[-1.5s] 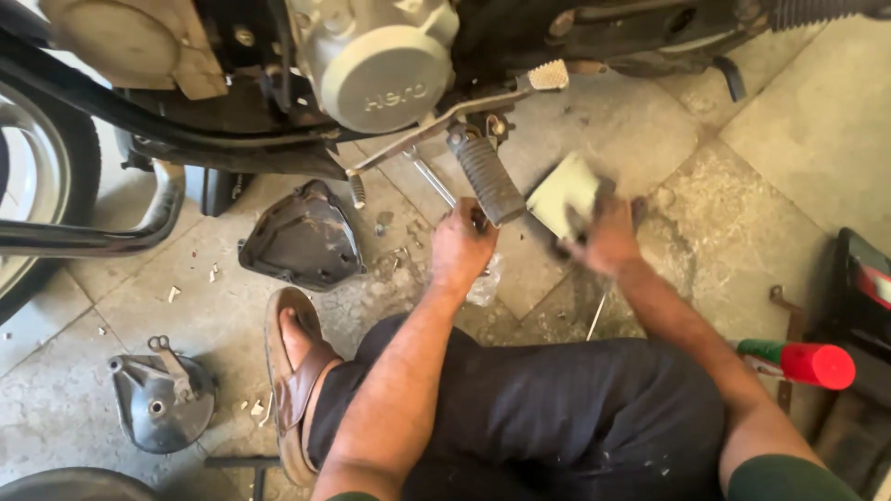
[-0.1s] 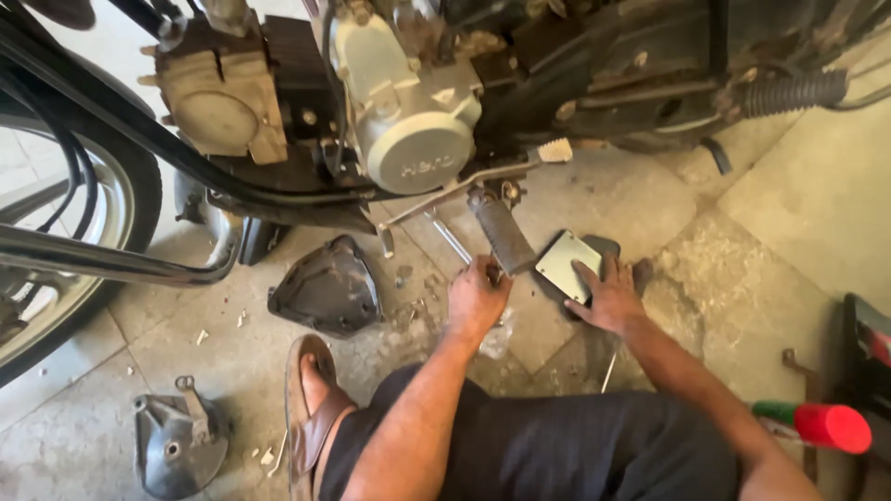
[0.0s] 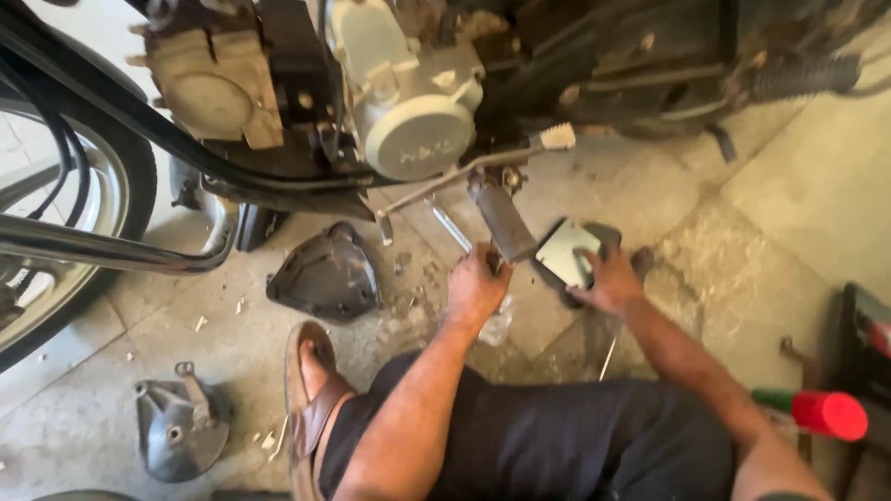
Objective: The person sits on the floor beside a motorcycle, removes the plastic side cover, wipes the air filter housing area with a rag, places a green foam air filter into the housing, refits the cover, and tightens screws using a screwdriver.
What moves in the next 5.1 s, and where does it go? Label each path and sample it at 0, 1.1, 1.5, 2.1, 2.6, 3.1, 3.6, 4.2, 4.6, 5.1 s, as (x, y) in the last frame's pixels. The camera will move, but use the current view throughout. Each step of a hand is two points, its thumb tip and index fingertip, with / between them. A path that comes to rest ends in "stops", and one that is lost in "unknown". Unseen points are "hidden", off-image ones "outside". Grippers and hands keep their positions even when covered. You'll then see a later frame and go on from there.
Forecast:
green air filter with black frame: (572, 256) (668, 236) (637, 288) (628, 147) (678, 178) (642, 222) (573, 292) (607, 274) stops
green spray can with red cap: (809, 411) (809, 411) (809, 411) (809, 411) (809, 411) (809, 411) (809, 411) (809, 411) (809, 411) outside
left hand: (510, 265)/(493, 257) (509, 272)/(489, 252) (540, 323)/(530, 284) (628, 220)/(581, 167) (624, 207)/(613, 157) (599, 276)/(589, 259) (386, 367)/(378, 352) outside outside (354, 438)/(357, 424)
right hand: (570, 295)/(579, 248) (763, 222)/(689, 212) (744, 238)/(704, 248) (773, 224)/(752, 175) (748, 232)/(762, 203) (723, 248)/(732, 219) (604, 279)/(606, 274) (597, 277)/(599, 259) unknown

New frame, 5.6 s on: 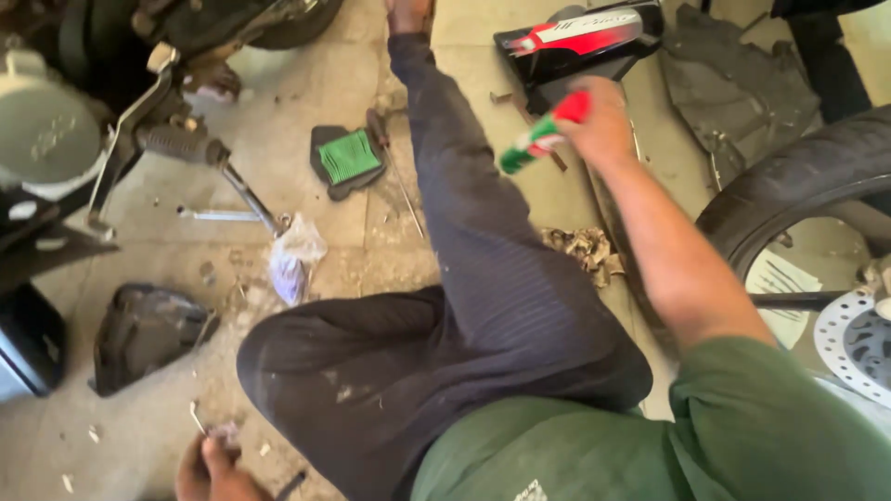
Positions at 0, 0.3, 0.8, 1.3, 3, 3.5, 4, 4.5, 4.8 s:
green spray can with red cap: (544, 135) (598, 150) (580, 161) (566, 180) hidden hidden hidden hidden hidden
stained beige rag: (582, 255) (582, 255) (582, 255) hidden outside outside (45, 24) outside outside
left hand: (211, 442)/(209, 434) (217, 440)/(213, 433) (296, 345)/(286, 337) (354, 318)/(342, 308) unknown
right hand: (560, 123)/(577, 87) (598, 128)/(635, 84) (578, 136)/(608, 101) (450, 68)/(461, 25) outside outside outside outside outside

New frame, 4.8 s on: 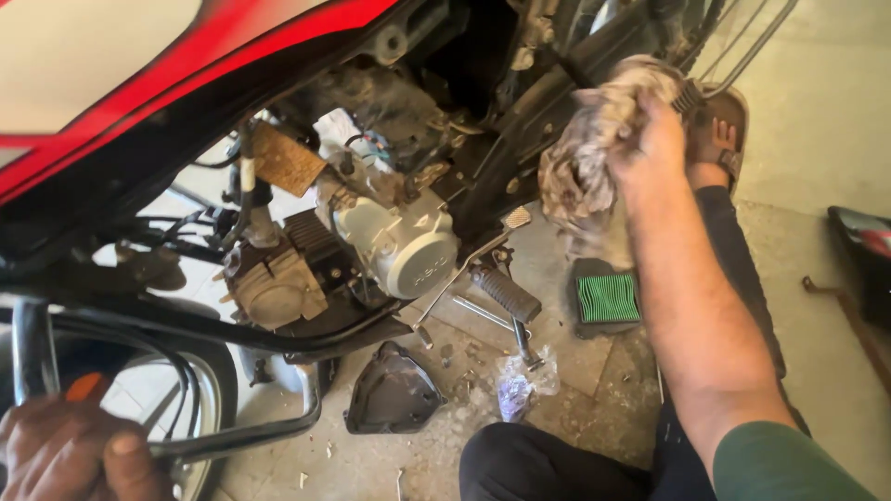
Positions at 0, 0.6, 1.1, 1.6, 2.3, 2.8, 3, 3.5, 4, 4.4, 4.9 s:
stained beige rag: (596, 150) (479, 179) (473, 188) (495, 178) (493, 175) (491, 190) (508, 176) (518, 144) (465, 172) (452, 153) (474, 168)
left hand: (123, 425)/(138, 445) (88, 463)/(87, 480) (95, 447)/(97, 474) (90, 444)/(97, 467) (92, 450)/(93, 480) unknown
right hand: (638, 90)/(618, 83) (411, 83)/(414, 83) (391, 76)/(409, 78) (451, 113)/(435, 96) (453, 115)/(455, 114) (465, 97)/(442, 98) (481, 107)/(446, 105) (554, 92)/(537, 77) (454, 136)/(457, 100) (432, 106)/(421, 100) (458, 112)/(439, 97)

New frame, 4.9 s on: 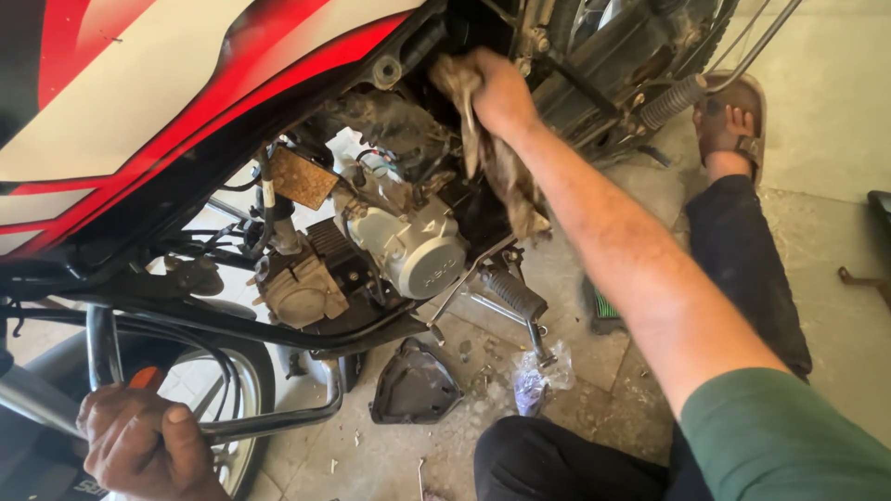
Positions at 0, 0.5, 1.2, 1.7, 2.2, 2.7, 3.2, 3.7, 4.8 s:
stained beige rag: (490, 150) (467, 144) (504, 167) (542, 180) (523, 142) (531, 142) (524, 174) (536, 169) (543, 172)
left hand: (181, 398)/(186, 412) (181, 398)/(186, 414) (170, 398)/(182, 414) (192, 399)/(190, 418) (178, 375)/(178, 398) (194, 376)/(197, 400) (176, 408)/(190, 428) (187, 405)/(196, 417) (185, 392)/(202, 421)
right hand: (470, 96)/(451, 83) (435, 86)/(428, 77) (491, 118)/(458, 85) (502, 122)/(467, 88) (472, 79)/(440, 61) (469, 84)/(436, 49) (465, 109)/(462, 96) (479, 108)/(460, 99) (510, 131)/(470, 105)

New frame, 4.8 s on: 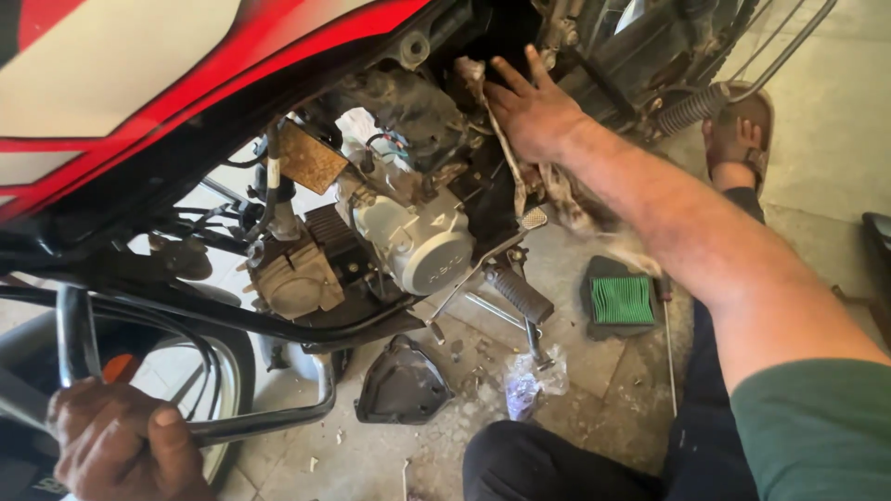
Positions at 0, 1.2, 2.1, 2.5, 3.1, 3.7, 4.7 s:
stained beige rag: (554, 184) (627, 336) (626, 355) (547, 395) (544, 472) (512, 451) (547, 471)
black plastic air filter cover: (402, 384) (402, 384) (338, 433) (425, 483) (470, 486) (462, 456) (479, 459)
right hand: (526, 138)/(487, 107) (640, 289)/(610, 299) (616, 313)/(596, 305) (572, 401)/(556, 387) outside/(522, 499) (512, 489)/(488, 457) outside

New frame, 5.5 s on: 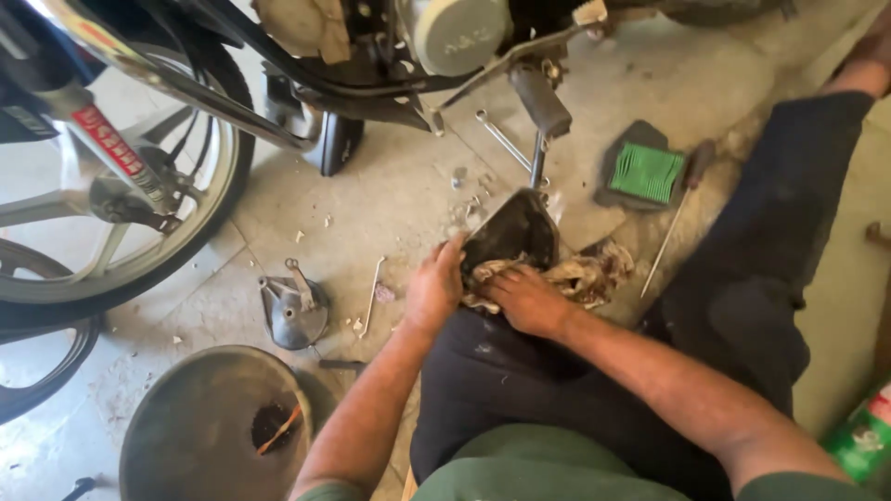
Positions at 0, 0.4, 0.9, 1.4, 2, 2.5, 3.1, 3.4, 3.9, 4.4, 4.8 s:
stained beige rag: (564, 276) (567, 266) (554, 231) (611, 273) (585, 272) (549, 228) (529, 220) (572, 265) (578, 257) (601, 260) (589, 272)
black plastic air filter cover: (510, 244) (504, 241) (519, 220) (538, 223) (525, 233) (514, 230) (507, 233) (511, 228) (517, 220) (520, 226) (514, 233)
left hand: (457, 255)/(460, 231) (461, 247)/(464, 227) (470, 233)/(470, 215) (482, 235)/(482, 216) (472, 241)/(474, 220) (470, 243)/(469, 222) (466, 240)/(463, 224) (459, 243)/(456, 226) (465, 245)/(462, 227) (470, 242)/(469, 224) (461, 248)/(459, 234)
right hand: (501, 303)/(481, 289) (518, 286)/(504, 269) (553, 255)/(537, 237) (524, 290)/(508, 274) (521, 292)/(507, 283) (546, 253)/(530, 234) (537, 251)/(522, 228) (522, 278)/(513, 273) (510, 269)/(501, 260) (515, 256)/(514, 248) (509, 284)/(498, 285)

